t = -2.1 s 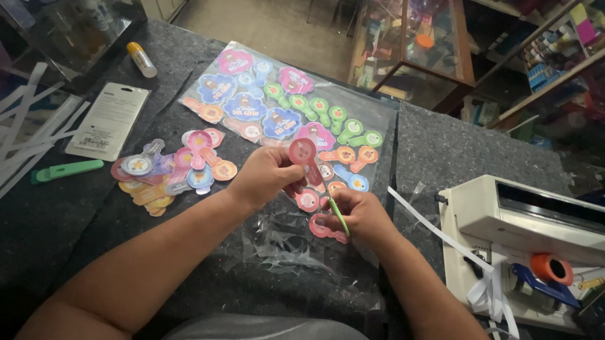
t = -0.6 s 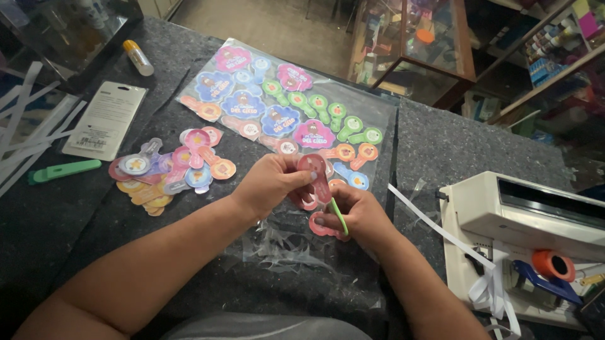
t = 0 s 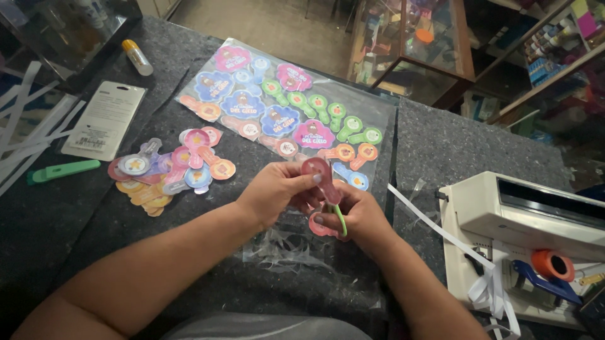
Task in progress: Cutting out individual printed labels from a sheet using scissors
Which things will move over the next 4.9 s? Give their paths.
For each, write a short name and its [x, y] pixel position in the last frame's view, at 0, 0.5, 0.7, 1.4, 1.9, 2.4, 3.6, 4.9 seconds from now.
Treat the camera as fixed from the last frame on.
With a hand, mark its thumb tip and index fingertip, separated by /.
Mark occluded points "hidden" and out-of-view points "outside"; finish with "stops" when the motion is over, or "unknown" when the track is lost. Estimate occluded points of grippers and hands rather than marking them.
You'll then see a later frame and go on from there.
red keyhole-shaped label: [320, 178] [322, 177] [322, 176] [318, 173] [313, 171] [312, 177] [311, 179] [307, 178]
left hand: [324, 178]/[320, 184] [326, 178]/[321, 184] [327, 178]/[321, 185] [320, 175]/[315, 179] [317, 173]/[312, 178] [315, 181]/[311, 183] [315, 185]/[309, 188] [306, 183]/[300, 186]
right hand: [312, 214]/[321, 202] [305, 213]/[316, 198] [301, 212]/[314, 197] [306, 215]/[319, 201] [313, 215]/[322, 203] [316, 217]/[324, 202] [320, 217]/[327, 203] [326, 220]/[330, 208]

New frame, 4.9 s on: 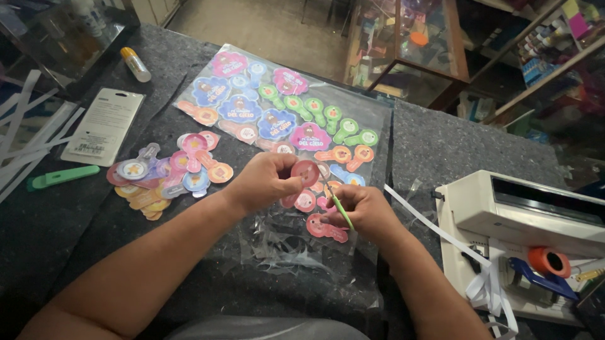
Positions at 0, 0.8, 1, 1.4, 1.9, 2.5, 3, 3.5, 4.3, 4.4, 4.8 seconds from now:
red keyhole-shaped label: [302, 178] [302, 186] [304, 190] [304, 195] [307, 185] [307, 178] [308, 184] [306, 183] [300, 183] stops
left hand: [301, 183]/[295, 186] [297, 191]/[294, 192] [296, 195]/[298, 195] [298, 199]/[297, 199] [299, 190]/[298, 190] [302, 179]/[299, 181] [304, 184]/[300, 185] [303, 183]/[302, 182] [295, 181]/[295, 181] [294, 183]/[296, 183] [291, 186]/[292, 186]

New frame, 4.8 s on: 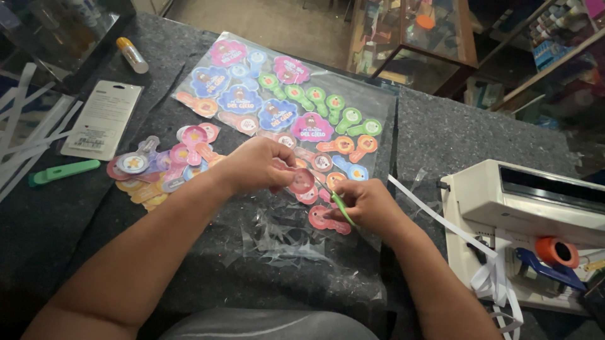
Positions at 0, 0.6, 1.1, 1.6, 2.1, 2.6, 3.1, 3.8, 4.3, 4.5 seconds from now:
green-handled scissors: [335, 196] [333, 196] [331, 197] [332, 195] [335, 191] [332, 225] [336, 227] [374, 177] [337, 208] [337, 202]
red keyhole-shaped label: [299, 179] [302, 184] [300, 187] [305, 188] [302, 190] [291, 170] [253, 174] [205, 179] stops
red keyhole-shaped label: [324, 219] [324, 219] [324, 219] [324, 219] [324, 219] [324, 219] [324, 219] [348, 207] [357, 183] [360, 169]
laminated sheet of colorful labels: [287, 110] [287, 110] [287, 110] [287, 110] [287, 110] [287, 110] [287, 110] [293, 109] [292, 104] [290, 97]
left hand: [291, 179]/[293, 178] [294, 182]/[295, 182] [293, 183]/[294, 185] [298, 186]/[299, 185] [295, 189]/[294, 189] [282, 167]/[286, 162] [241, 167]/[238, 156] [314, 173]/[318, 161] [310, 150]/[313, 127] [305, 139]/[308, 121]
right hand: [327, 217]/[332, 205] [323, 218]/[331, 204] [324, 216]/[331, 201] [323, 215]/[331, 201] [326, 209]/[333, 197] [332, 247]/[327, 229] [334, 255]/[333, 235] [346, 193]/[355, 163] [324, 235]/[321, 213] [322, 220]/[318, 212]

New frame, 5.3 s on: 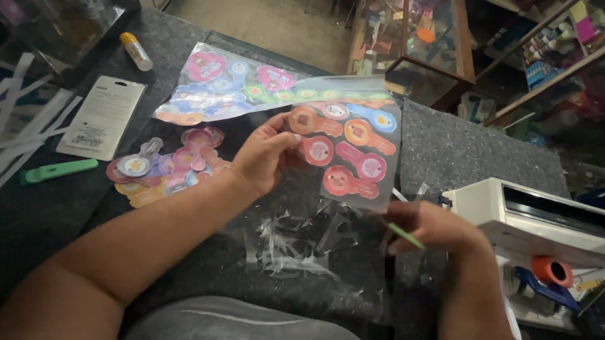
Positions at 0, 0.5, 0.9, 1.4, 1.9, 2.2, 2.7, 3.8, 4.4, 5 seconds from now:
green-handled scissors: [392, 228] [401, 185] [401, 193] [385, 229] [375, 228] [375, 228] [368, 229] [360, 226] [358, 223] [354, 218]
red keyhole-shaped label: [346, 183] [341, 195] [323, 185] [322, 187] [321, 192] [320, 193] [319, 195] [319, 197] [322, 196] [328, 194]
laminated sheet of colorful labels: [295, 102] [293, 108] [284, 108] stops
left hand: [300, 139]/[302, 118] [308, 143]/[312, 126] [329, 182]/[332, 169] [326, 187]/[330, 173] [325, 198]/[330, 183] [328, 203]/[333, 188] [326, 201]/[329, 186] [323, 199]/[321, 192] [324, 195]/[326, 186] [329, 202]/[335, 185]
right hand: [396, 257]/[379, 223] [377, 196]/[398, 166] [370, 213]/[392, 176] [374, 257]/[376, 240] [367, 255]/[372, 240] [369, 253]/[379, 241] [365, 255]/[369, 238] [353, 251]/[353, 233] [348, 246]/[353, 231] [340, 242]/[341, 219]

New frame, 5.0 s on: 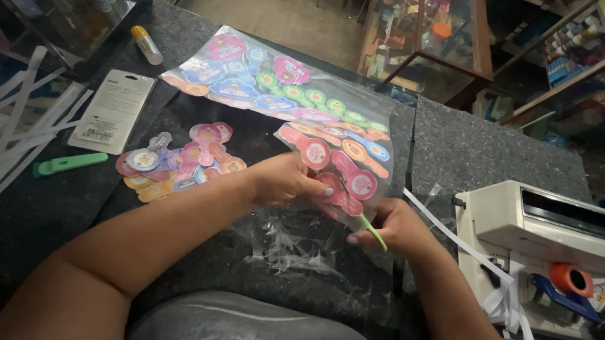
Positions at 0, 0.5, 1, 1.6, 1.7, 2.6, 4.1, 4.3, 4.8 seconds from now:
green-handled scissors: [362, 218] [361, 216] [359, 217] [369, 234] [374, 246] [298, 196] [296, 198] [315, 208] [362, 193]
red keyhole-shaped label: [336, 193] [336, 192] [333, 203] [317, 196] [304, 195] [262, 206] [260, 219] [235, 229] [306, 187]
laminated sheet of colorful labels: [294, 99] [293, 101] [293, 104] [290, 102] [283, 101] [258, 102] [257, 107] [263, 107] [263, 107]
left hand: [337, 201]/[343, 184] [328, 191]/[331, 181] [332, 209]/[335, 202] [314, 193]/[312, 191] [303, 192]/[290, 193] [263, 204]/[263, 188] [253, 216]/[258, 201] [231, 227]/[241, 212] [304, 191]/[294, 185]
right hand: [348, 242]/[349, 219] [348, 237]/[354, 223] [340, 242]/[342, 219] [368, 266]/[371, 246] [375, 281]/[391, 258] [302, 224]/[301, 217] [301, 223]/[300, 208] [314, 240]/[313, 220] [330, 210]/[345, 179]

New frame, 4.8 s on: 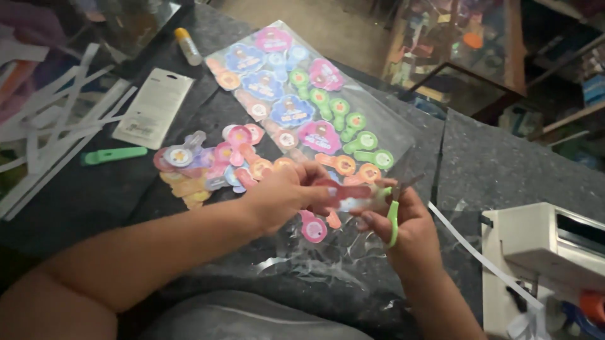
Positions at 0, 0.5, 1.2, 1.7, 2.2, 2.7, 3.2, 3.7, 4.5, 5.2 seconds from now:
green-handled scissors: [394, 201] [397, 193] [352, 208] [351, 209] [356, 213] [360, 216] [363, 219] [361, 221] [355, 227] [354, 231]
red keyhole-shaped label: [338, 193] [343, 170] [336, 179] [335, 180] [333, 178] [331, 178] [330, 178] [326, 182] [323, 195] [320, 198]
left hand: [337, 196]/[328, 190] [347, 178]/[339, 175] [350, 187]/[337, 199] [349, 190]/[342, 200] [347, 192]/[336, 198] [346, 192]/[318, 198] [339, 196]/[311, 199] [327, 200]/[324, 197] [323, 214]/[315, 212] [318, 217]/[313, 211]
right hand: [362, 217]/[377, 186] [369, 208]/[374, 186] [327, 223]/[335, 195] [327, 226]/[336, 210] [332, 236]/[344, 225] [340, 242]/[351, 228] [344, 243]/[355, 231] [346, 246]/[353, 233] [343, 253]/[347, 237] [342, 261]/[346, 242]

